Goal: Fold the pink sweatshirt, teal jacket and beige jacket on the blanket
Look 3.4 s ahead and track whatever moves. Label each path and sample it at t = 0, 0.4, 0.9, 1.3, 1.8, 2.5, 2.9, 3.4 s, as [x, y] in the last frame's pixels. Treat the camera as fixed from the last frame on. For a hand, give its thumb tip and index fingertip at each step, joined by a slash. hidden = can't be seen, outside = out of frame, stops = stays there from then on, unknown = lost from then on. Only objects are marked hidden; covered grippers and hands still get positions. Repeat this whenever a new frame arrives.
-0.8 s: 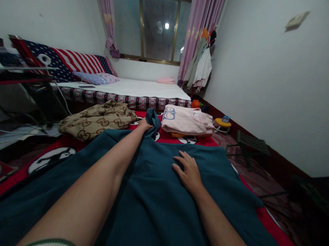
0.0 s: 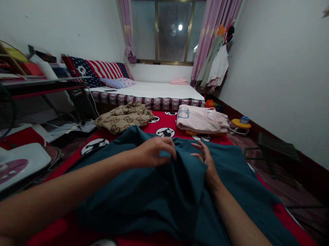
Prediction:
teal jacket: [167, 184] [160, 184] [161, 188] [161, 189] [158, 188] stops
left hand: [170, 159]/[176, 159] [143, 159]/[149, 156] [167, 155]/[165, 143] [167, 161]/[167, 148] [168, 158]/[162, 144] [165, 158]/[165, 150] [160, 148]/[159, 147] unknown

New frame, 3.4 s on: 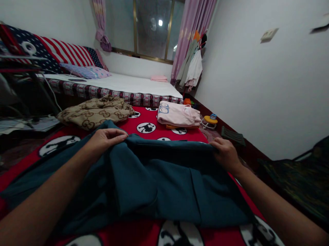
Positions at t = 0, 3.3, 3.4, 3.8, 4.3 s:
right hand: [213, 150]/[206, 147] [227, 173]/[224, 165] [206, 163]/[207, 156] [197, 156]/[198, 148] [198, 162]/[195, 160]

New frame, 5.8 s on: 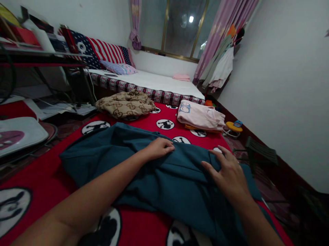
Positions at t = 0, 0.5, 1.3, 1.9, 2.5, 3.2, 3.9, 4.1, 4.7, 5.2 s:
teal jacket: [157, 174] [155, 170] [161, 147] [162, 145] [162, 144] [162, 150] [163, 149] [161, 149] [163, 146] [161, 150]
left hand: [172, 147]/[175, 146] [152, 139]/[145, 133] [156, 125]/[149, 121] [137, 146]/[142, 140] [115, 158]/[121, 157] [161, 148]/[163, 143] [136, 125]/[138, 119] [135, 120]/[136, 121] [142, 111]/[141, 114] [163, 121]/[162, 120]
right hand: [204, 162]/[209, 152] [204, 168]/[208, 157] [199, 140]/[205, 135] [198, 162]/[198, 151] [201, 174]/[193, 169] [202, 147]/[203, 141] [212, 145]/[214, 138] [215, 143]/[218, 137] [223, 137]/[226, 132] [211, 144]/[212, 139]

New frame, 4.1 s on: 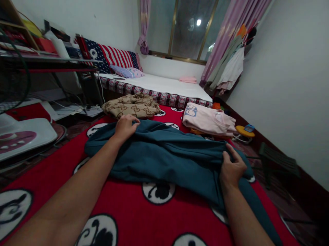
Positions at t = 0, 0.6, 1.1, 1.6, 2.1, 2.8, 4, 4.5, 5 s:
teal jacket: [164, 154] [166, 152] [165, 156] [164, 156] [164, 154] [158, 152] [144, 131] [151, 148] [143, 138]
left hand: [138, 123]/[139, 124] [145, 115]/[145, 117] [168, 125]/[167, 123] [186, 150]/[186, 141] [188, 144]/[192, 137] [223, 225]/[226, 178] [118, 116]/[116, 110] [118, 136]/[121, 112] [112, 102]/[117, 101]
right hand: [225, 151]/[228, 144] [234, 145]/[237, 139] [220, 152]/[220, 146] [209, 153]/[208, 149] [220, 153]/[218, 149] [257, 135]/[250, 133] [247, 135]/[244, 133] [203, 166]/[209, 156] [188, 103]/[184, 102]

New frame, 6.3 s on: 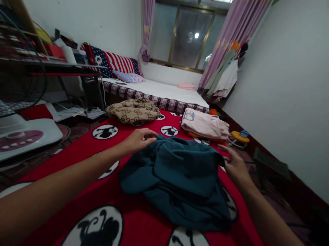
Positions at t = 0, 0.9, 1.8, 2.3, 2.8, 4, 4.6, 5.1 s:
teal jacket: [177, 178] [177, 178] [174, 176] [172, 174] [168, 170] [172, 171] stops
left hand: [158, 140]/[158, 137] [178, 147]/[175, 150] [161, 147]/[162, 144] [168, 160]/[170, 146] [134, 138]/[131, 128] [139, 150]/[137, 150] [153, 152]/[158, 145] [141, 159]/[146, 160]
right hand: [215, 156]/[216, 145] [210, 157]/[207, 154] [195, 159]/[193, 152] [177, 142]/[174, 139] [188, 162]/[180, 155] [174, 143]/[171, 142] [169, 149]/[166, 149] [205, 157]/[204, 152]

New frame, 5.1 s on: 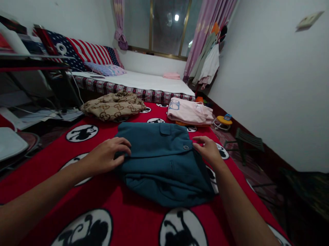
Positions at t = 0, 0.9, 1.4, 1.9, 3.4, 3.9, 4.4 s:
teal jacket: [162, 161] [160, 162] [168, 164] [167, 163] [169, 166] [169, 167] [157, 146]
left hand: [126, 155]/[132, 155] [148, 161]/[159, 152] [167, 158]/[174, 158] [152, 136]/[150, 118] [149, 142]/[148, 142] [134, 126]/[142, 135] [106, 102]/[115, 106]
right hand: [192, 143]/[190, 139] [183, 156]/[174, 147] [198, 150]/[194, 147] [186, 138]/[182, 126] [146, 148]/[152, 137] [149, 144]/[151, 138] [191, 124]/[188, 125]

